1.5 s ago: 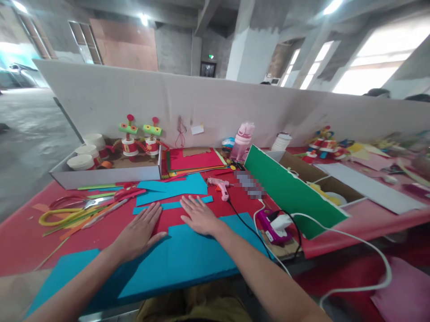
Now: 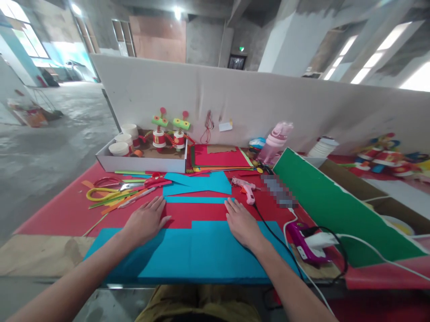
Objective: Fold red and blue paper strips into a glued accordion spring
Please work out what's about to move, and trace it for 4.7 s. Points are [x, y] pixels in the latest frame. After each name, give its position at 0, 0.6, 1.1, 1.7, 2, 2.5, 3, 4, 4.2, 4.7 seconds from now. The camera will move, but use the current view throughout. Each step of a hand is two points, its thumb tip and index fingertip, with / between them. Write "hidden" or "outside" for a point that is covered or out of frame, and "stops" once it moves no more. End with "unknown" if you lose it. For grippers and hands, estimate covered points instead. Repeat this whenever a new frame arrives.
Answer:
narrow blue paper strip: [196, 200] [197, 201] [204, 200] [204, 199] [206, 200] [204, 200] stops
small metal blade: hidden hidden hidden [161, 175] [158, 181] [153, 192] [151, 193] [155, 202] [154, 204] [159, 203]
left hand: [170, 215]/[167, 201] [194, 220]/[193, 201] unknown
right hand: [226, 213]/[223, 201] [229, 213]/[225, 202] [177, 194]/[175, 191] [177, 201]/[178, 195] [178, 201]/[178, 194] [177, 201]/[170, 198] [179, 199]/[172, 194] [175, 200]/[170, 197] stops

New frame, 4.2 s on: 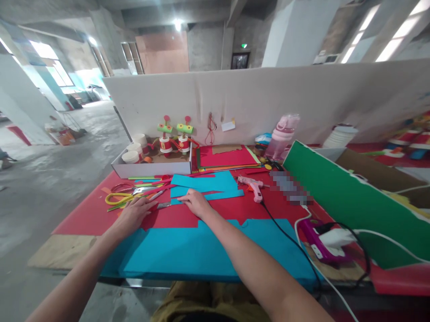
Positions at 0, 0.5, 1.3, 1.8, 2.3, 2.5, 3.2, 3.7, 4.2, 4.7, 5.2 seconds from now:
narrow blue paper strip: [208, 198] [209, 198] [201, 206] [200, 207] [201, 208] [200, 207] [202, 207] [206, 209] [203, 204] stops
small metal blade: [163, 206] [167, 205] [168, 204] [170, 205] [174, 206] [174, 207] [181, 207] [186, 209] [181, 202] [184, 201] [185, 204]
left hand: [150, 208]/[160, 203] [154, 208]/[162, 203] [156, 206]/[164, 200] [158, 206]/[167, 201] [161, 208]/[169, 203] [163, 208]/[171, 204] [169, 209]/[178, 204] [172, 211]/[181, 205] [170, 203]/[177, 198] [173, 203]/[181, 199] [175, 204]/[183, 200]
right hand: [182, 201]/[177, 199] [182, 200]/[178, 199] [200, 205]/[194, 200] [195, 204]/[190, 201] [197, 202]/[190, 201] [197, 203]/[189, 201] [198, 201]/[189, 201] [202, 202]/[194, 198] stops

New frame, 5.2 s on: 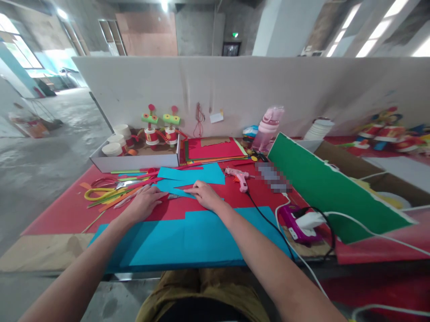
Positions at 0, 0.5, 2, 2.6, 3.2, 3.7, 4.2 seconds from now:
small metal blade: [173, 197] [178, 196] [186, 197] [189, 199] [196, 200] [188, 194] [190, 196]
left hand: [162, 197]/[170, 193] [166, 197]/[173, 194] [175, 199]/[183, 194] [178, 200]/[185, 195] [184, 202]/[192, 198] [176, 196]/[184, 191] [180, 197]/[188, 192]
right hand: [192, 193]/[184, 191] [193, 192]/[184, 191] [208, 198]/[201, 192] [208, 197]/[200, 193] [210, 196]/[202, 194] [207, 191]/[200, 187] [211, 197]/[204, 193]

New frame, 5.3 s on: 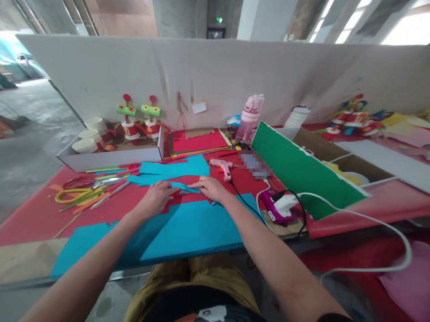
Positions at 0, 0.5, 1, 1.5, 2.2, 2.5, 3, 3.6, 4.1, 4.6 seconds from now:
narrow blue paper strip: [180, 186] [183, 189] [173, 187] [172, 185] [176, 181] [177, 182] [164, 182] [163, 172] [143, 153] [138, 199]
jagged blue paper offcut: [177, 168] [177, 168] [177, 168] [177, 168] [177, 168] [177, 168] [177, 168] [165, 163] [173, 170] [175, 166]
small metal blade: [184, 192] [190, 196] hidden hidden hidden hidden [157, 162] hidden hidden hidden
left hand: [171, 195]/[179, 191] [176, 198]/[185, 194] [145, 163]/[153, 159] [166, 188]/[168, 183] [165, 185]/[168, 182] [165, 184]/[169, 182] [148, 165]/[152, 163] [134, 157]/[138, 155] [122, 147]/[126, 141] [173, 186]/[171, 189]
right hand: [196, 187]/[188, 186] [196, 187]/[188, 185] [180, 179]/[176, 179] [178, 170]/[175, 170] [181, 168]/[177, 167] [186, 166]/[182, 165] [173, 187]/[172, 180] [187, 152]/[181, 149] [189, 167]/[186, 166] [175, 190]/[173, 181]

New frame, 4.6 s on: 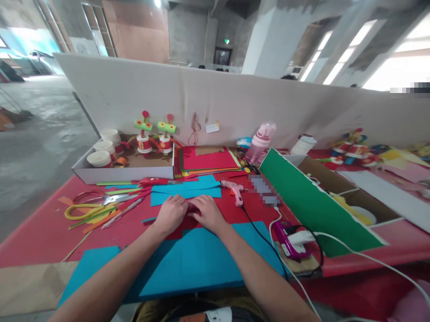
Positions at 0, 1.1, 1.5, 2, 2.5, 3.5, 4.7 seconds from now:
narrow blue paper strip: [152, 220] [187, 207] [191, 206] [199, 203] [194, 208] [194, 211] [226, 225]
left hand: [186, 207]/[184, 210] [185, 206]/[184, 210] [180, 201]/[182, 203] [180, 201]/[190, 196] [175, 202]/[181, 192] [173, 200]/[177, 201] [175, 195]/[173, 194]
right hand: [190, 212]/[188, 203] [190, 213]/[189, 208] [195, 206]/[196, 205] [187, 191]/[186, 195] [184, 199]/[185, 203] [180, 199]/[182, 202] [178, 196]/[179, 199]

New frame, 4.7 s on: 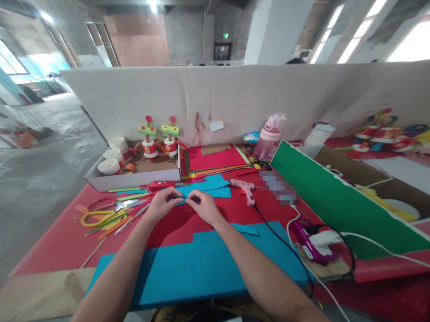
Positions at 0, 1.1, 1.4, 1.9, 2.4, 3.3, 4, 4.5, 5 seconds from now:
narrow blue paper strip: [239, 228] [234, 220] [235, 221] [234, 221] [233, 221] [228, 216] [187, 196] [223, 210] [232, 222]
left hand: [183, 199]/[181, 198] [186, 200]/[182, 201] [184, 196]/[183, 194] [185, 199]/[182, 201] [186, 200]/[182, 203] [178, 191]/[176, 194] [175, 188]/[173, 191] [177, 188]/[174, 191] [179, 189]/[177, 192]

